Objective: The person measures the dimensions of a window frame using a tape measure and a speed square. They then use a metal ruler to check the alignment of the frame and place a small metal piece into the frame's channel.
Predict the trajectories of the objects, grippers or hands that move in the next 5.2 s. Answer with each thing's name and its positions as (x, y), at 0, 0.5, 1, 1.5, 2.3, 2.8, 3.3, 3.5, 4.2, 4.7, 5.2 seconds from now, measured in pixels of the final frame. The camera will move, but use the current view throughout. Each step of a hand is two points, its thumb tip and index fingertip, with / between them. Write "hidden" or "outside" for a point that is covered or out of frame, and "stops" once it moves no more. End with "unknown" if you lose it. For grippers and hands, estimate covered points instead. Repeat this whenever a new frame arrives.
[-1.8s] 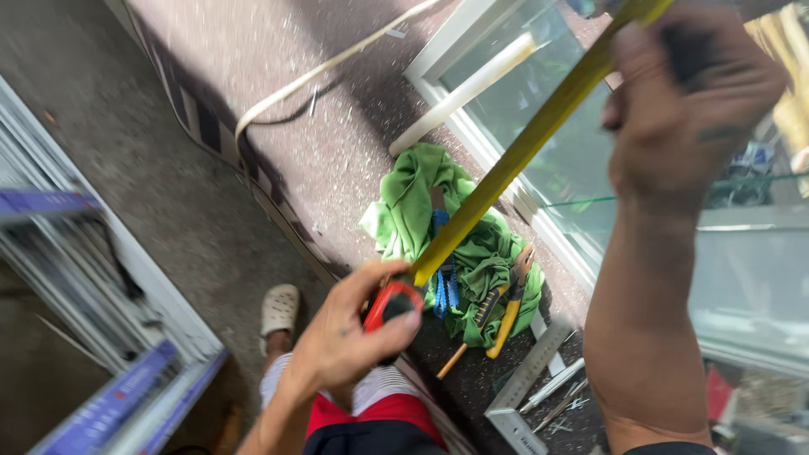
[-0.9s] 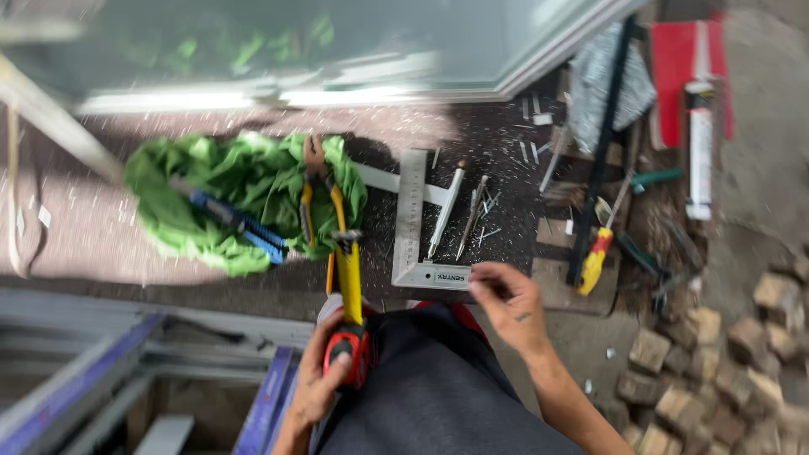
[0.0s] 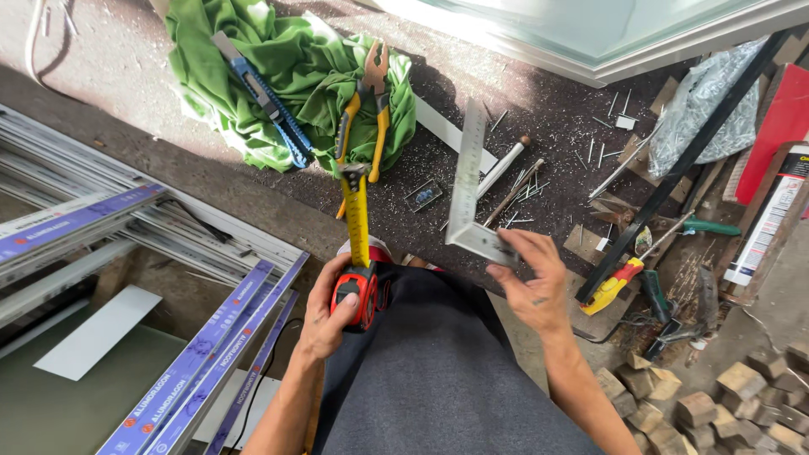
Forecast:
red and black tape measure: (356, 297) (378, 280) (475, 277) (504, 269) (509, 225) stops
metal try square: (464, 202) (581, 195) (539, 209) (550, 193) stops
small rectangular glass piece: (423, 196) (423, 196) (423, 196) (423, 196) (442, 212) (495, 265) (501, 267) (505, 265) (407, 247) (357, 208) (395, 172)
left hand: (357, 297)/(352, 255) (389, 273)/(386, 236) (491, 281)/(480, 240) (508, 269)/(493, 215) (441, 226)/(412, 175) (488, 287)/(479, 235) (495, 291)/(501, 244) (500, 288)/(506, 243) (401, 268)/(353, 230) (351, 231)/(292, 193) (379, 193)/(336, 130)
right hand: (486, 270)/(501, 234) (585, 283)/(564, 249) (546, 273)/(564, 249) (480, 305)/(533, 237) (510, 253)/(560, 221) (511, 286)/(528, 261) (507, 296)/(522, 265) (518, 313)/(534, 281) (482, 221)/(493, 190) (387, 119)/(396, 115) (411, 163)/(439, 145)

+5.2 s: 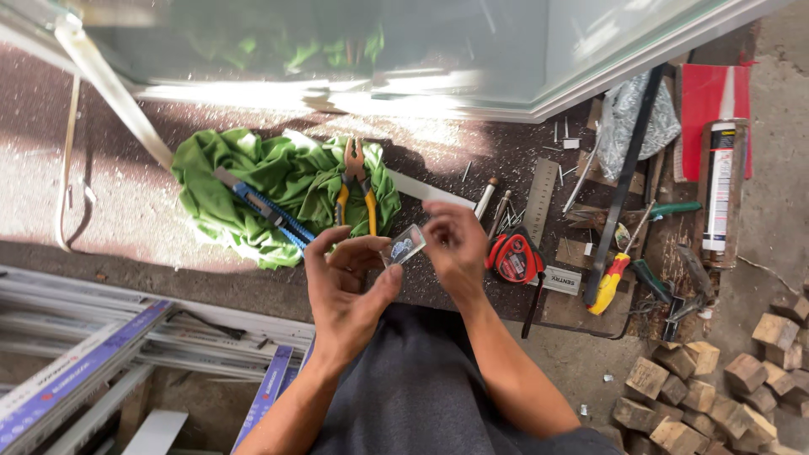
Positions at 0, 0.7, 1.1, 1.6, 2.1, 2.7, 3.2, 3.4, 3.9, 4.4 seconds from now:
red and black tape measure: (513, 259) (513, 259) (513, 259) (540, 269) (535, 249) (578, 275) (557, 261) (532, 244) (500, 195) (509, 179)
small rectangular glass piece: (403, 246) (542, 248) (617, 237) (601, 232) (577, 244) (663, 226) outside outside (699, 74) (657, 71)
left hand: (396, 271)/(348, 230) (518, 255)/(515, 229) (538, 288)/(508, 246) (569, 292)/(538, 247) (547, 256)/(516, 222) (619, 293)/(563, 230) (577, 274)/(550, 224) (554, 255)/(529, 209) (520, 221)/(497, 173) (533, 192)/(507, 151)
right hand: (414, 233)/(433, 211) (534, 267)/(583, 227) (612, 256)/(633, 219) (608, 251)/(612, 215) (574, 262)/(599, 222) (701, 241)/(645, 181) outside outside (674, 109)/(709, 50) (621, 95)/(713, 53)

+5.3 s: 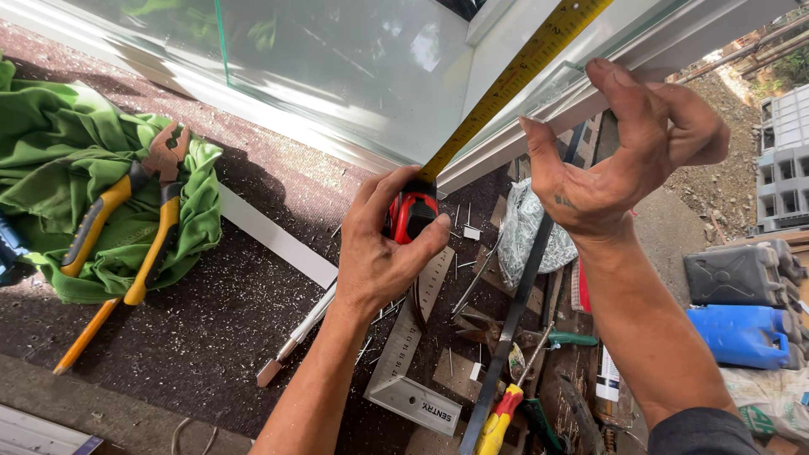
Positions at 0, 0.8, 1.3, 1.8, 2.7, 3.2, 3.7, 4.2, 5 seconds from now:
red and black tape measure: (412, 215) (399, 206) (395, 207) stops
small rectangular glass piece: (556, 94) (512, 106) (508, 105) (505, 106) (496, 113) (498, 112) hidden hidden hidden
left hand: (445, 223)/(418, 170) (444, 209)/(409, 159) stops
right hand: (527, 120)/(596, 82) (500, 131)/(521, 97) (495, 125)/(520, 92) (496, 128)/(520, 97) (492, 131)/(503, 93) (495, 131)/(503, 99) unknown

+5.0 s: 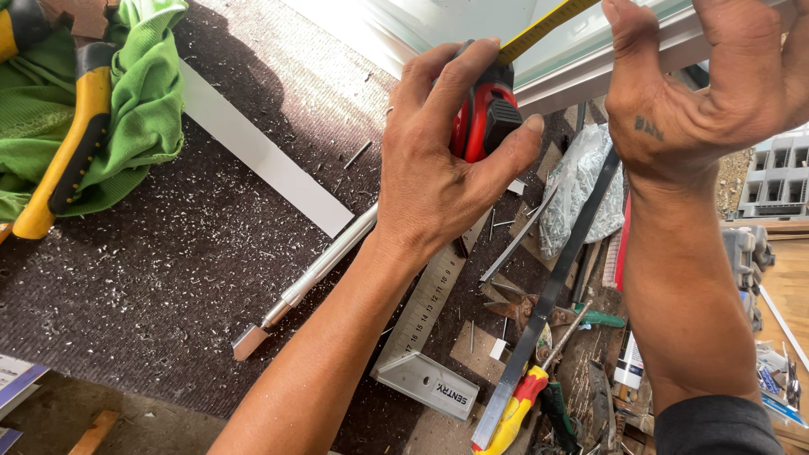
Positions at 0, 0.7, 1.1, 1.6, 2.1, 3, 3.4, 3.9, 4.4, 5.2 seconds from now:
red and black tape measure: (484, 115) (482, 117) (484, 118) (406, 216) (120, 279) (180, 252) (139, 282) stops
left hand: (535, 133)/(488, 58) (535, 135)/(488, 59) (535, 137)/(490, 61) (473, 226)/(410, 140) (205, 278)/(107, 187) (233, 263)/(125, 174) (381, 205)/(352, 145) (668, 4)/outside outside outside
right hand: (634, 26)/outside (631, 31)/outside (636, 31)/outside (626, 29)/outside (613, 37)/outside (615, 48)/outside (610, 42)/(676, 3) (643, 37)/outside (645, 46)/(698, 7) (646, 41)/(705, 16)

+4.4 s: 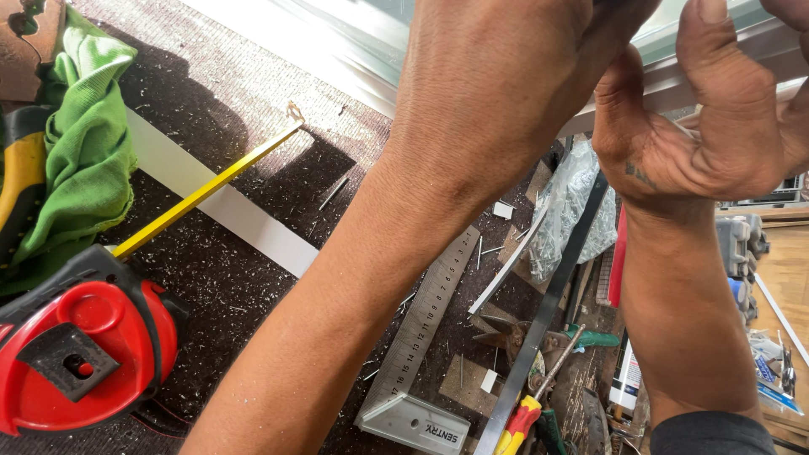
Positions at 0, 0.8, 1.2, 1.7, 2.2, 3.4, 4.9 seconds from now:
left hand: (659, 2)/(626, 1) (655, 6)/outside (646, 14)/outside (654, 3)/outside (654, 5)/outside (652, 6)/outside outside
right hand: (626, 56)/(682, 16) (628, 52)/(690, 26) (626, 53)/(690, 26) (629, 54)/(685, 19) (633, 53)/(685, 11) (615, 66)/(741, 9) (616, 67)/(732, 4)

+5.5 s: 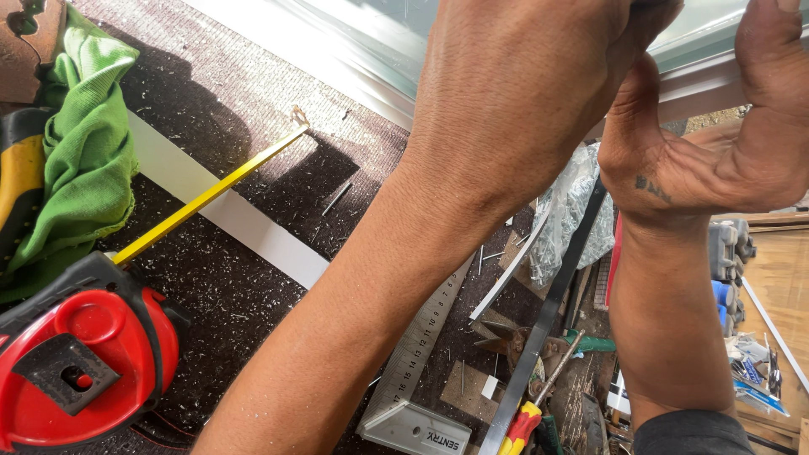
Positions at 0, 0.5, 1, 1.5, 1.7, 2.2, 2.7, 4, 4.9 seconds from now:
small rectangular glass piece: hidden hidden hidden (657, 14) (671, 15) (690, 5) outside outside outside
left hand: (666, 14)/outside (669, 10)/(646, 2) (670, 12)/outside (626, 14)/outside (635, 28)/outside (671, 13)/outside outside (655, 3)/outside outside
right hand: (646, 64)/(749, 11) (636, 55)/(754, 6) (613, 69)/(755, 16) (611, 69)/(741, 17) (610, 71)/(743, 15) (615, 61)/(739, 12) (626, 116)/outside (623, 87)/(787, 52) (626, 85)/(797, 61)

